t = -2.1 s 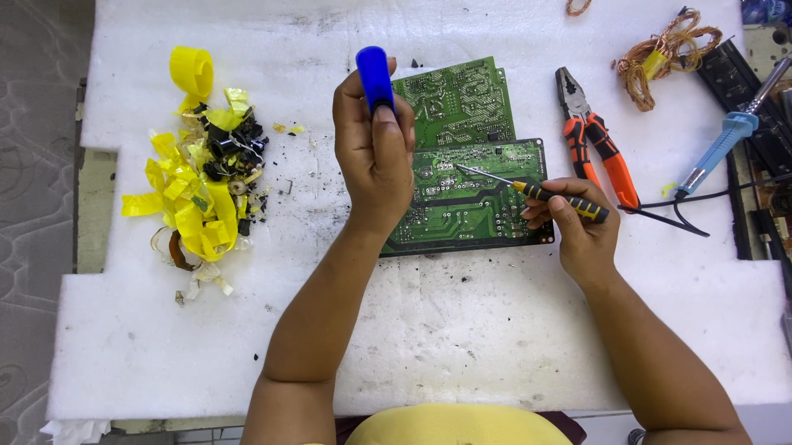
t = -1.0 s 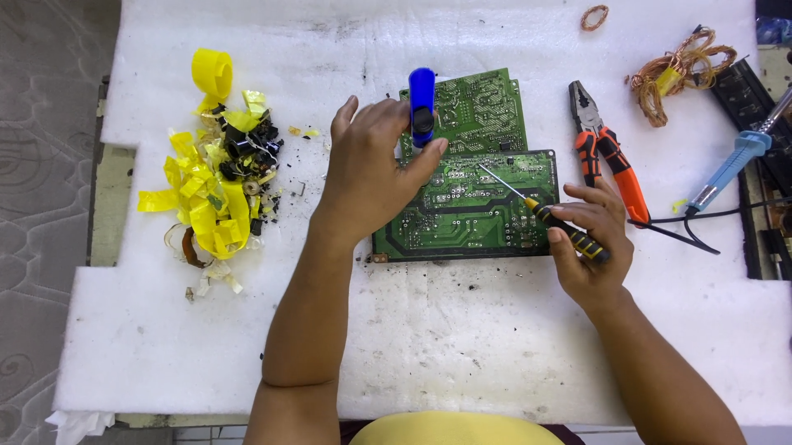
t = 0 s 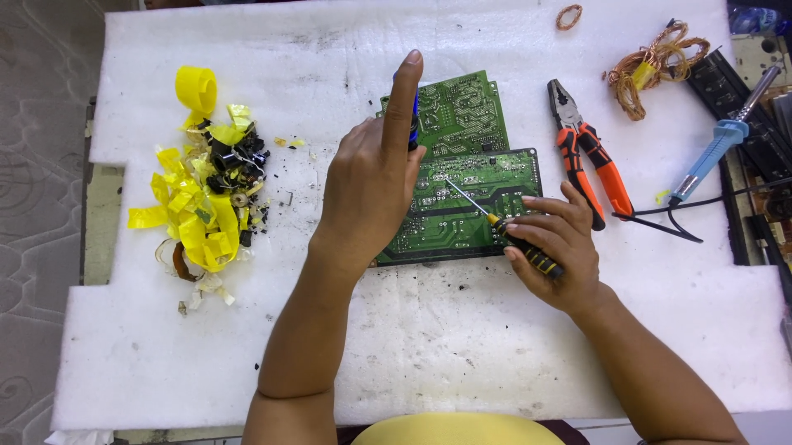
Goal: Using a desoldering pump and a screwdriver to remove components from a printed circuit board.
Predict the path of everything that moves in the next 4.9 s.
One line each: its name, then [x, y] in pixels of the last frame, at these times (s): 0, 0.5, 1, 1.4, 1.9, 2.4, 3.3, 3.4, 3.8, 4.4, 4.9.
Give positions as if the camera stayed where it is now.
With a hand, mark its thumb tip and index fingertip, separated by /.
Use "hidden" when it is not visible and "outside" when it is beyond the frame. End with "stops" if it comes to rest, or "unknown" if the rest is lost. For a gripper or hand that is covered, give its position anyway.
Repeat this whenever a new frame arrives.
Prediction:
blue desoldering pump: [412, 129] [419, 131] [422, 131] [424, 131] [432, 137] [439, 147] [429, 130] stops
black and yellow screwdriver: [504, 229] [514, 220] [524, 219] [530, 218] [516, 228] [524, 223] [558, 234] [558, 237] [574, 233] [586, 240] [589, 240]
left hand: [426, 155]/[410, 71] [434, 160]/[417, 82] [432, 168]/[434, 92] [446, 155]/[417, 83] [437, 163]/[426, 87] [423, 155]/[437, 94] [434, 155]/[419, 89] stops
right hand: [506, 246]/[512, 233] [512, 237]/[518, 224] [525, 237]/[532, 222] [537, 235]/[542, 222] [518, 243]/[525, 229] [535, 234]/[537, 225] [579, 230]/[573, 233] [579, 230]/[574, 235] [598, 219]/[592, 228] [616, 223]/[607, 235] [617, 219]/[607, 233]

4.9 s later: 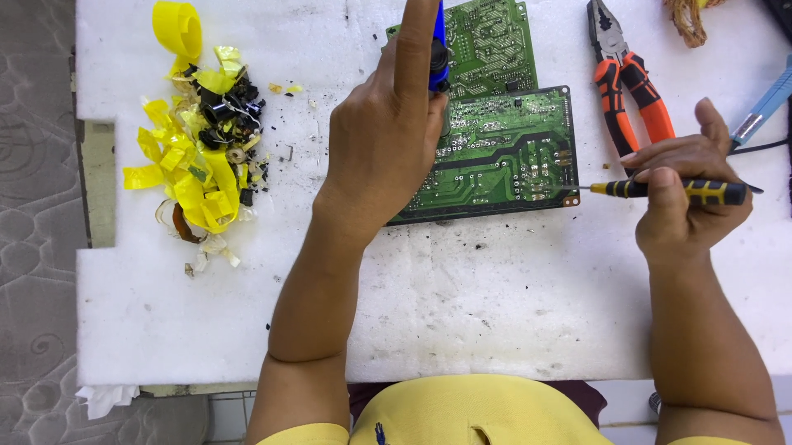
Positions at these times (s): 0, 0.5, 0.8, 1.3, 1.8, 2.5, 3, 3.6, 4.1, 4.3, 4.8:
blue desoldering pump: [438, 61] [435, 58] [487, 105] [491, 109] [431, 79] [420, 76] stops
black and yellow screwdriver: [626, 189] [646, 177] [630, 192] [640, 186] [573, 194] [536, 191] [522, 198] [551, 175] [529, 192] [536, 186] [516, 203]
left hand: [447, 98]/[423, 5] [458, 95]/outside [499, 150]/[493, 34] [497, 152]/[497, 41] [446, 117]/[424, 11] [438, 114]/outside [432, 112]/outside stops
right hand: [664, 163]/[649, 181] [692, 151]/[681, 167] [670, 164]/[652, 182] [687, 160]/[676, 176] [597, 183]/[594, 192] [542, 203]/[558, 188] [521, 219]/[536, 198] [550, 193]/[567, 179] [527, 208]/[542, 197] [536, 202]/[547, 193] [518, 228]/[515, 221]

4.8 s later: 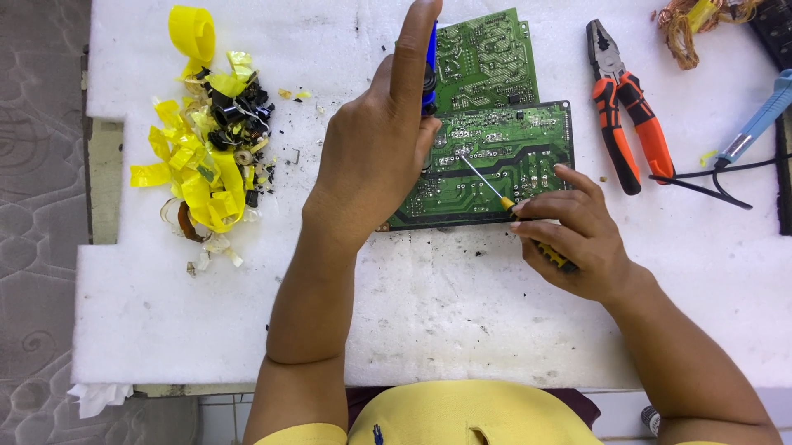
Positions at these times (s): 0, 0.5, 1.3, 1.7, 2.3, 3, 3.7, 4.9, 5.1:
blue desoldering pump: [428, 83] [429, 82] [433, 81] [441, 64] [445, 65] [440, 63] [443, 63] [441, 77] [443, 77]
black and yellow screwdriver: [517, 213] [530, 207] [546, 196] [505, 200] [513, 199] [532, 198] [526, 198] [521, 214] [524, 216]
left hand: [440, 119]/[424, 13] [441, 119]/[423, 15] [447, 123]/[424, 14] [461, 97]/[426, 8] [463, 97]/[432, 12] [457, 95]/[423, 6] [461, 95]/[429, 8] [462, 112]/[435, 11] [462, 111]/[439, 9]
right hand: [519, 237]/[516, 229] [531, 230]/[534, 223] [542, 216]/[550, 210] [507, 227]/[510, 215] [513, 225]/[517, 213] [528, 219]/[536, 209] [522, 222]/[529, 211] [519, 237]/[526, 228] [522, 238]/[530, 231]

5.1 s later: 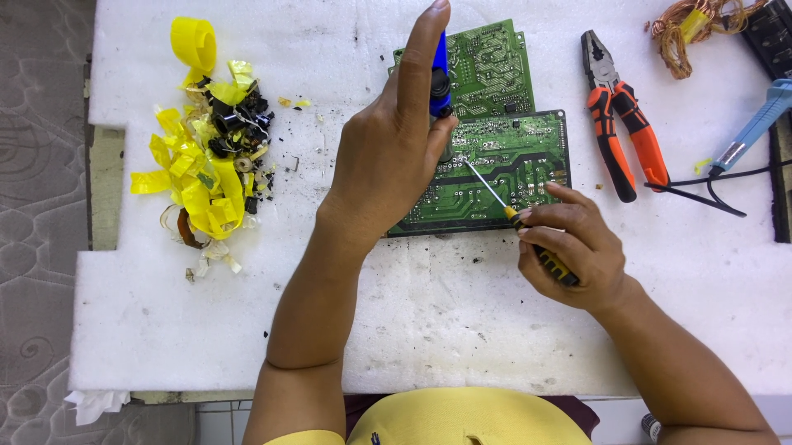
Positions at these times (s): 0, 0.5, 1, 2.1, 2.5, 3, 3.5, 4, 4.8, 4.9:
blue desoldering pump: [439, 87] [443, 86] [443, 86] [445, 86] [441, 84] [444, 85] [406, 71] [418, 68] [417, 66] [413, 64]
black and yellow screwdriver: [520, 222] [545, 226] [547, 202] [552, 206] [568, 206] [530, 206] [576, 153] [565, 162] [553, 143] [552, 142]
left hand: [458, 119]/[434, 22] [459, 121]/[436, 26] [458, 121]/[435, 27] [459, 124]/[439, 27] [458, 120]/[432, 24] [456, 119]/[436, 28] [433, 103]/[380, 4] [439, 91]/[396, 0] [440, 81]/[427, 36] [437, 78]/[424, 33]
right hand: [518, 245]/[526, 238] [544, 238]/[552, 236] [543, 222]/[556, 214] [549, 224]/[556, 220] [570, 218]/[578, 214] [531, 223]/[540, 215] [585, 176]/[595, 155] [562, 179]/[573, 151] [535, 144]/[562, 133] [534, 146]/[562, 132]

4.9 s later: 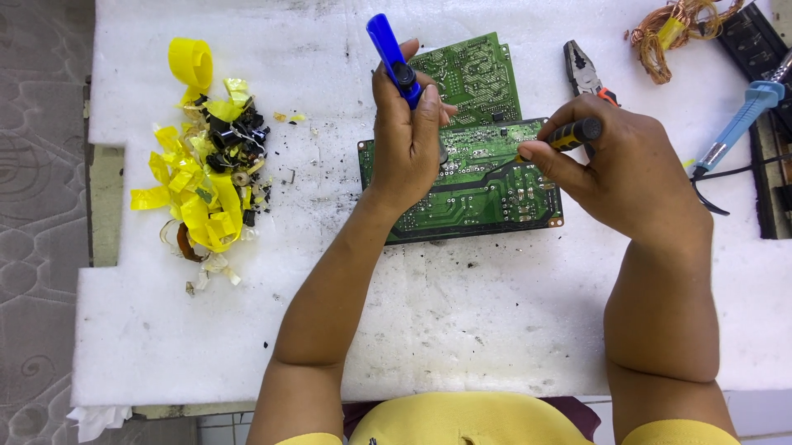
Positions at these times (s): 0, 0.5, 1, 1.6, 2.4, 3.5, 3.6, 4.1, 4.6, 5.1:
blue desoldering pump: [405, 78] [323, 114] [344, 80] [366, 85] [322, 101] [330, 83] [332, 84] [391, 72] [374, 75] [324, 88]
left hand: [429, 90]/[415, 49] [267, 88]/[356, 137] [342, 70]/[341, 35] [374, 79]/[379, 51] [261, 89]/[347, 116] [323, 69]/[336, 56] [326, 69]/[340, 50] [411, 84]/[402, 33] [402, 81]/[390, 33] [322, 74]/[357, 88]

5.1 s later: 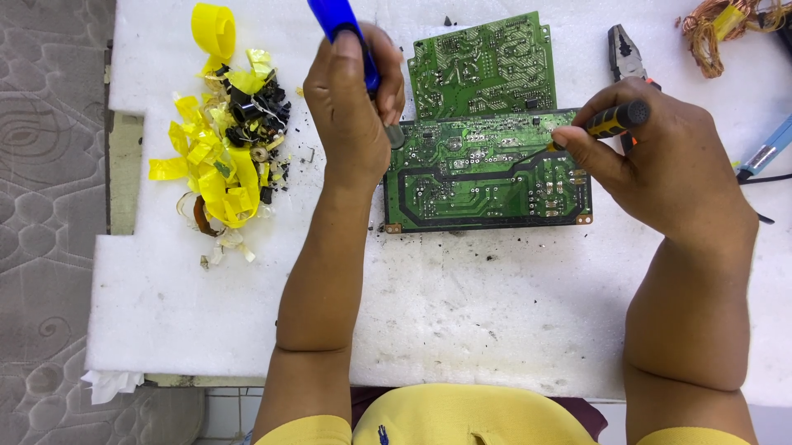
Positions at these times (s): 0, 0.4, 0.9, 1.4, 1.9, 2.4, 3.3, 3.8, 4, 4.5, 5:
blue desoldering pump: [358, 59] [397, 58] [418, 65] [499, 87] [373, 92] [398, 69] [480, 74] [391, 84] [365, 78] [379, 67] [426, 73]
black and yellow screwdriver: [577, 136] [575, 136] [574, 136] [576, 136] [576, 135] [576, 135] [573, 137] [572, 136] [572, 137] [574, 136] [559, 153]
left hand: [357, 43]/[393, 61] [395, 49]/[421, 42] [428, 62]/[450, 51] [515, 103]/[511, 68] [343, 74]/[403, 119] [403, 53]/[405, 12] [506, 93]/[498, 39] [362, 88]/[421, 96] [351, 58]/[404, 88] [385, 56]/[366, 8] [446, 75]/[436, 25]
right hand: [560, 136]/[587, 120] [559, 137]/[587, 121] [558, 136]/[585, 123] [558, 136]/[586, 122] [558, 136]/[585, 121] [558, 137]/[586, 121] [557, 139]/[586, 124] [558, 138]/[586, 122] [558, 138]/[588, 122] [559, 138]/[587, 124] [543, 165]/[559, 141]

